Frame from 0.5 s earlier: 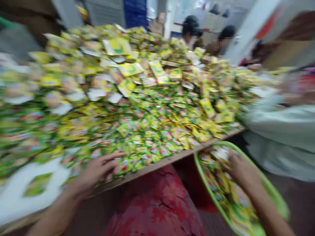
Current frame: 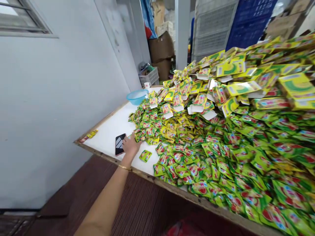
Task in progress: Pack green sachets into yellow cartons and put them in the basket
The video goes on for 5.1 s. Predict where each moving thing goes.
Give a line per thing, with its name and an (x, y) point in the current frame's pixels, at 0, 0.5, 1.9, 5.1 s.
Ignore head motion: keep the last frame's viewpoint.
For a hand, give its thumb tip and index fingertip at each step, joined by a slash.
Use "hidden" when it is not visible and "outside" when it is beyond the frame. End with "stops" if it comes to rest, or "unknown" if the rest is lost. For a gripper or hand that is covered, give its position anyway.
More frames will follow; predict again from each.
yellow carton: (132, 138) (148, 139) (205, 172) hidden
left hand: (140, 140)/(133, 133) (143, 147)/(146, 139) (172, 158)/(174, 153) unknown

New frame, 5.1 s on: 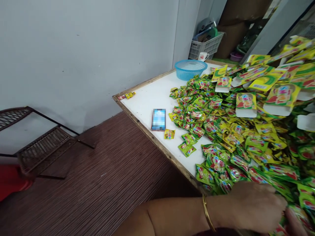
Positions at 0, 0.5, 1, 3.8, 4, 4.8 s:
yellow carton: hidden (279, 227) outside hidden hidden hidden
bunch of green and yellow sachets: hidden hidden hidden hidden (192, 140) (198, 154)

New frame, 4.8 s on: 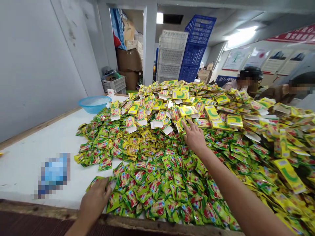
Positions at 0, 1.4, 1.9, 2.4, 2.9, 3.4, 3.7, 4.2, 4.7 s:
yellow carton: (182, 123) (158, 188) (155, 191) (155, 191) (154, 191) (153, 195) (153, 198) (154, 193) (154, 193)
bunch of green and yellow sachets: (109, 184) (138, 183) (144, 176) (146, 177) (147, 177) hidden hidden hidden hidden
left hand: (106, 183)/(109, 180) (140, 177)/(138, 179) (146, 171)/(145, 174) (145, 175)/(147, 170) (149, 177)/(152, 170) (148, 181)/(151, 180) (151, 184)/(154, 187) (148, 177)/(149, 170) (148, 183)/(148, 181)
right hand: (187, 134)/(181, 122) (160, 195)/(157, 175) (152, 194)/(153, 176) (153, 194)/(156, 173) (152, 196)/(155, 175) (153, 199)/(153, 178) (152, 200)/(154, 178) (152, 197)/(157, 175) (151, 197)/(155, 177)

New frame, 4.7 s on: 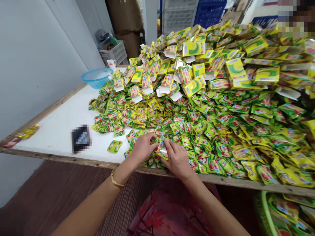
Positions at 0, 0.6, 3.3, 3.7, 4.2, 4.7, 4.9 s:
yellow carton: (194, 87) (194, 87) (194, 87) (194, 87) (194, 87) (196, 89) (196, 109)
bunch of green and yellow sachets: hidden hidden hidden (147, 111) (151, 115) (154, 119) (149, 116)
left hand: (157, 144)/(158, 142) (158, 143)/(159, 144) (146, 119)/(141, 111) (148, 115)/(149, 107) (152, 118)/(151, 112) (155, 119)/(155, 119) (152, 118)/(150, 119)
right hand: (161, 154)/(164, 139) (162, 155)/(164, 140) (204, 171)/(201, 160) (195, 165)/(193, 156) (195, 113)/(194, 104) (191, 89)/(193, 86) (196, 109)/(199, 107)

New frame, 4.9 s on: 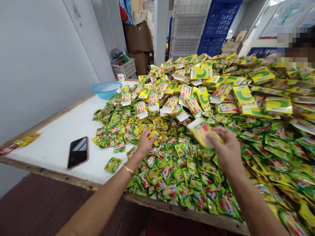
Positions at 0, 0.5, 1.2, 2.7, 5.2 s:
yellow carton: (204, 134) (174, 172) (170, 175) (172, 175) hidden
bunch of green and yellow sachets: (153, 135) (158, 160) (161, 160) hidden hidden
left hand: (156, 137)/(154, 138) (160, 162)/(157, 158) (163, 162)/(163, 155) (169, 169)/(172, 159) (155, 145)/(158, 141)
right hand: (205, 135)/(207, 132) (173, 178)/(177, 161) (168, 175)/(171, 159) (168, 177)/(172, 161) (228, 191)/(241, 174)

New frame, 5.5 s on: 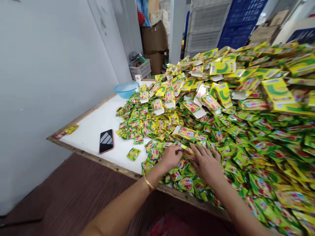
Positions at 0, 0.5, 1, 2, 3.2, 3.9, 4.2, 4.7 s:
yellow carton: (188, 153) (195, 151) (187, 166) (180, 164) (183, 169) (183, 172) (182, 168) (183, 166)
bunch of green and yellow sachets: hidden (148, 145) (161, 125) (163, 156) (173, 157) (175, 158) hidden hidden
left hand: (177, 151)/(181, 152) (152, 150)/(149, 150) (161, 125)/(159, 128) (164, 153)/(162, 158) (176, 162)/(178, 160) (182, 162)/(179, 165) (179, 162)/(178, 160) (182, 158)/(174, 165)
right hand: (193, 157)/(191, 144) (198, 154)/(198, 147) (185, 169)/(193, 154) (177, 169)/(178, 156) (178, 171)/(181, 157) (177, 172)/(180, 158) (178, 171)/(182, 155) (178, 170)/(186, 154)

